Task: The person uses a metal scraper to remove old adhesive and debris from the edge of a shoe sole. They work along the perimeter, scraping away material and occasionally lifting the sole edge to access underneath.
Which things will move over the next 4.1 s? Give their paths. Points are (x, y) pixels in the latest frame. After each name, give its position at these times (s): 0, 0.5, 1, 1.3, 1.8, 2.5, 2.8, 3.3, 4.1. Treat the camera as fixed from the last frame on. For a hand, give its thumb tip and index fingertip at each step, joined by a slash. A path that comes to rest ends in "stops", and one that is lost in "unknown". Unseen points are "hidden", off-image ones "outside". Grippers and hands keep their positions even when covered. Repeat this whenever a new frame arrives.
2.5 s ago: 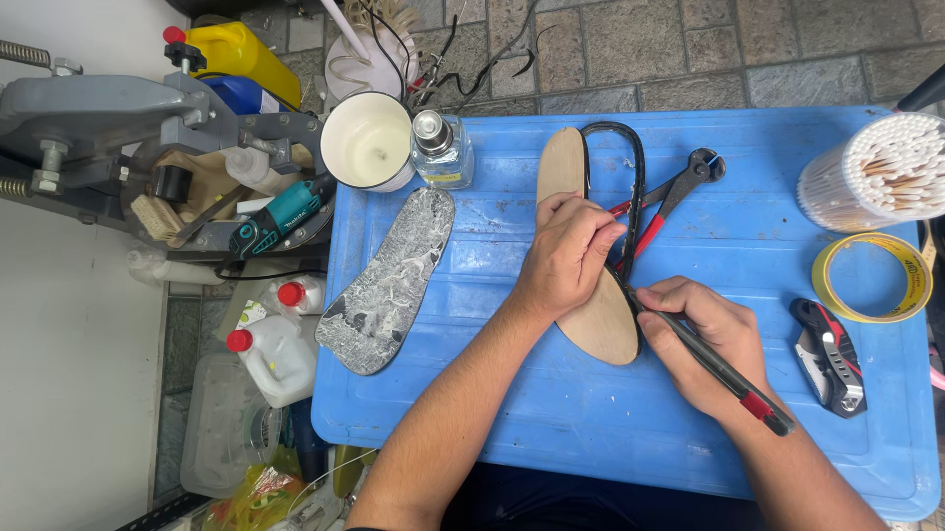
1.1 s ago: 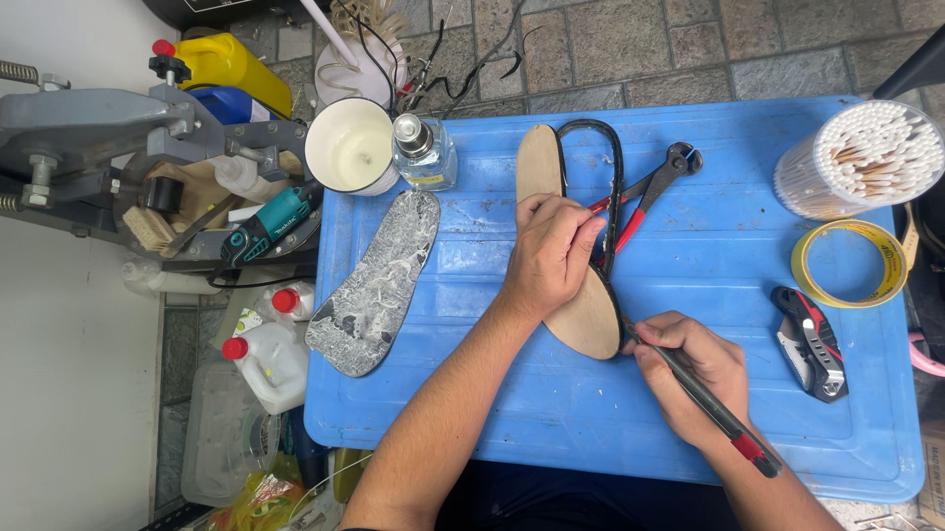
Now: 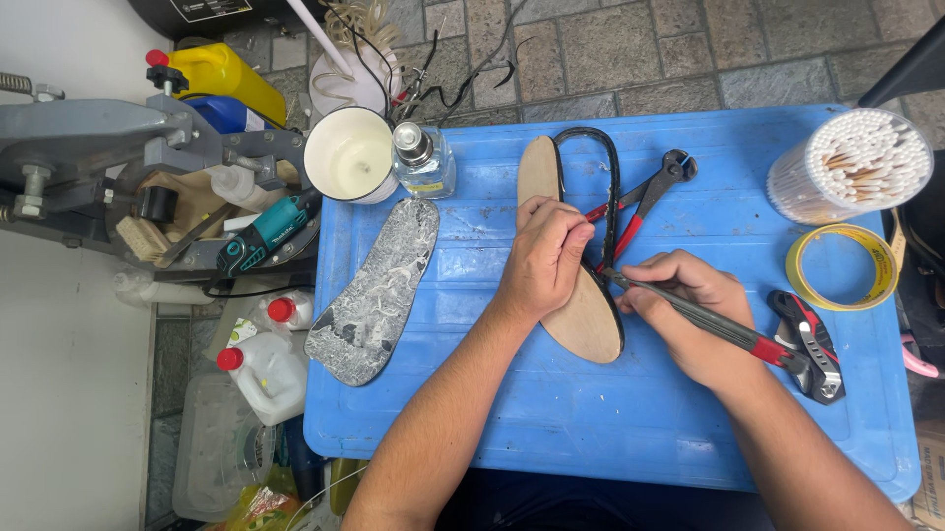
tan shoe sole with black edge strip: (567, 251) (563, 249) (562, 249) (558, 249) (557, 249) (561, 243) (555, 243) (550, 240) (566, 229)
long grey and red utility knife: (706, 320) (693, 315) (696, 346) (702, 374) (690, 412) (724, 422) (715, 424) (700, 346) (712, 269)
left hand: (590, 227)/(584, 228) (592, 226)/(586, 228) (594, 224)/(586, 228) (593, 225)/(586, 226) (590, 225)/(584, 226) (607, 265)/(580, 255) (602, 270)/(572, 258) (593, 252)/(566, 244) (637, 316)/(605, 245)
right hand: (637, 294)/(630, 280) (620, 290)/(614, 276) (626, 309)/(624, 301) (632, 330)/(631, 324) (629, 352)/(639, 352) (674, 373)/(648, 352) (687, 409)/(647, 370) (621, 321)/(647, 302) (641, 239)/(674, 230)

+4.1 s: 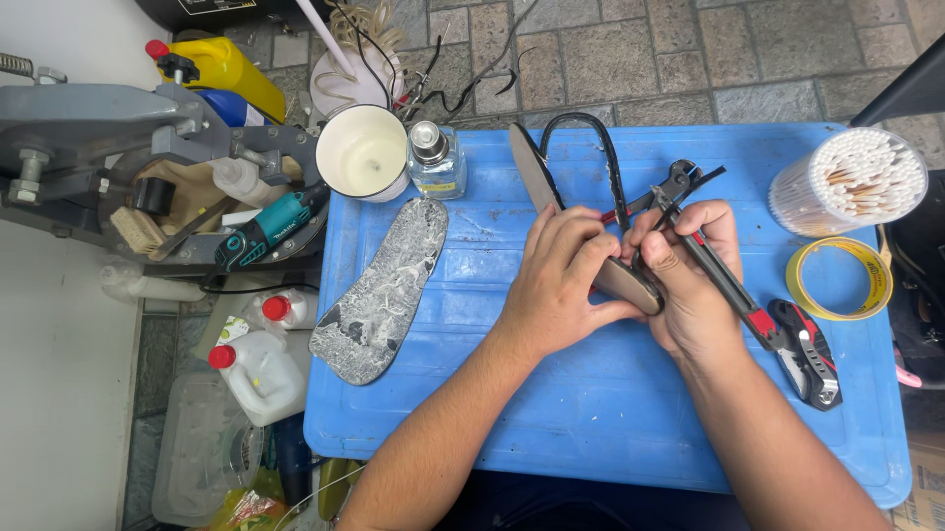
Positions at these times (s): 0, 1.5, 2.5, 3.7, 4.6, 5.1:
tan shoe sole with black edge strip: (576, 229) (584, 177) (590, 170) (585, 178) (581, 184) (578, 185)
long grey and red utility knife: (718, 271) (732, 318) (724, 303) (695, 319) (682, 343) (679, 349)
left hand: (640, 316)/(614, 245) (630, 303)/(633, 206) (626, 276)/(657, 197) (628, 277)/(651, 203) (629, 283)/(644, 209) (629, 283)/(644, 207)
right hand: (650, 240)/(682, 233) (690, 275)/(700, 258) (671, 258)/(681, 247) (655, 261)/(667, 261) (649, 279)/(663, 286) (646, 286)/(660, 291)

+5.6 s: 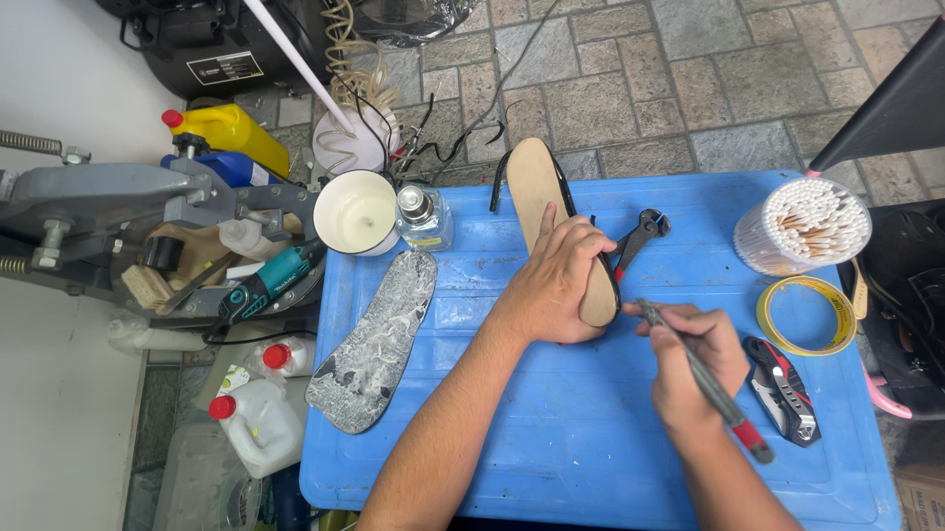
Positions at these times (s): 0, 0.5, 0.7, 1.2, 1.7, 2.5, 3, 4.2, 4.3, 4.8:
long grey and red utility knife: (704, 381) (689, 344) (688, 343) (679, 352) (664, 376) (661, 391) (733, 372) (696, 322) (696, 329) (676, 366)
right hand: (660, 324)/(671, 325) (634, 302)/(639, 293) (634, 302)/(641, 292) (628, 307)/(636, 303) (622, 320)/(638, 324) (622, 333)/(634, 335) (675, 312)/(685, 315) (632, 288)/(639, 283) (631, 293)/(639, 288) (627, 314)/(640, 312)

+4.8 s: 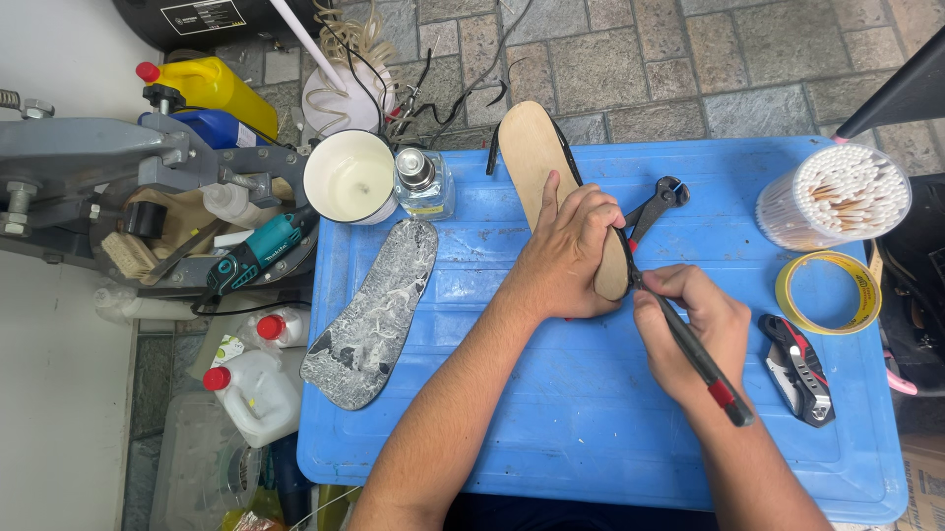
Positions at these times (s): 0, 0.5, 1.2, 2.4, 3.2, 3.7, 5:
tan shoe sole with black edge strip: (564, 201) (566, 202) (563, 198) (566, 201) (528, 208) (570, 217) (564, 218)
long grey and red utility knife: (691, 348) (690, 364) (723, 297) (703, 355) (758, 351) (744, 320) (693, 323)
left hand: (623, 288)/(619, 214) (627, 292)/(616, 216) (621, 284)/(608, 213) (636, 305)/(610, 221) (589, 277)/(582, 277) (642, 299)/(606, 289) (635, 280)/(628, 267)
right hand: (641, 292)/(655, 290) (643, 308)/(657, 308) (649, 260)/(652, 248) (652, 306)/(656, 294) (686, 321)/(698, 302) (684, 281)/(720, 260) (633, 294)/(683, 277)

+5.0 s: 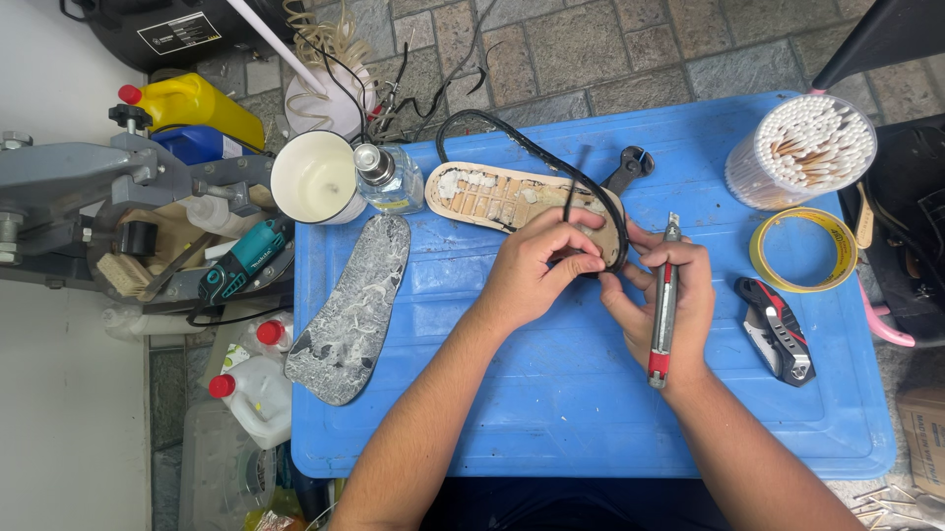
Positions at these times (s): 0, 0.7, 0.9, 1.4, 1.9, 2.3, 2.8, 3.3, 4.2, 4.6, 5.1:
long grey and red utility knife: (664, 301) (700, 304) (725, 297) (718, 297) (716, 293) (717, 289) (718, 289) (709, 307) (693, 319) (711, 323) (738, 267)
left hand: (603, 263)/(595, 250) (609, 295)/(624, 214) (614, 285)/(618, 222) (616, 269)/(627, 212) (636, 226)/(619, 208) (636, 223)/(624, 208) (639, 219)/(631, 204) (645, 206)/(634, 193) (645, 202)/(632, 191) (641, 199)/(629, 185) (640, 209)/(627, 196)
right hand: (605, 277)/(649, 255) (651, 275)/(663, 251) (689, 257)/(690, 227) (678, 261)/(683, 242) (681, 253)/(687, 241) (677, 246)/(681, 235) (679, 246)/(680, 240) (681, 256)/(682, 252) (669, 269)/(669, 267) (684, 272)/(691, 271) (685, 229)/(688, 225)

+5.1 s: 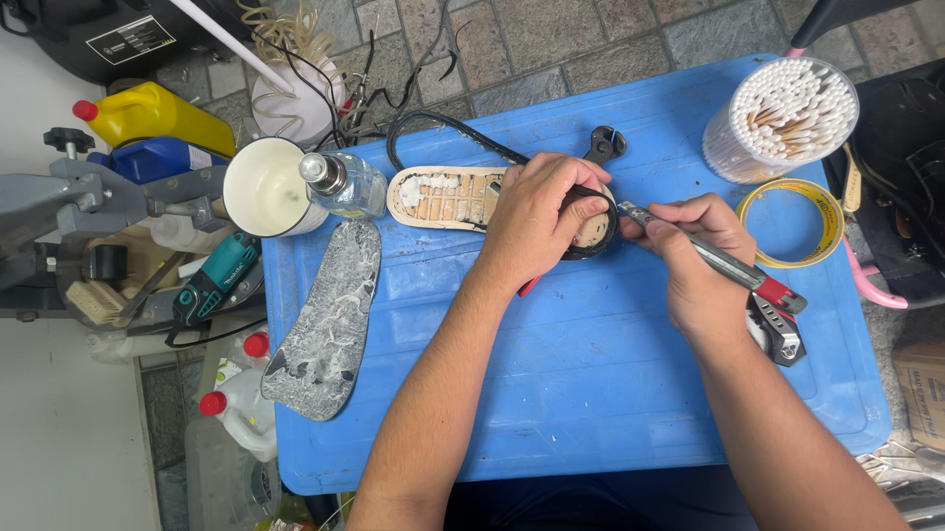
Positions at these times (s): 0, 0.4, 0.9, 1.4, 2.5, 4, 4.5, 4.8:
long grey and red utility knife: (712, 257) (701, 266) (687, 294) (679, 307) (704, 266) (685, 308) (711, 313) (705, 278)
right hand: (654, 219)/(657, 216) (649, 225)/(652, 224) (647, 247)/(651, 245) (641, 257)/(646, 260) (646, 229)/(650, 227) (643, 261)/(652, 263) (664, 262)/(672, 259) (655, 233)/(661, 228)

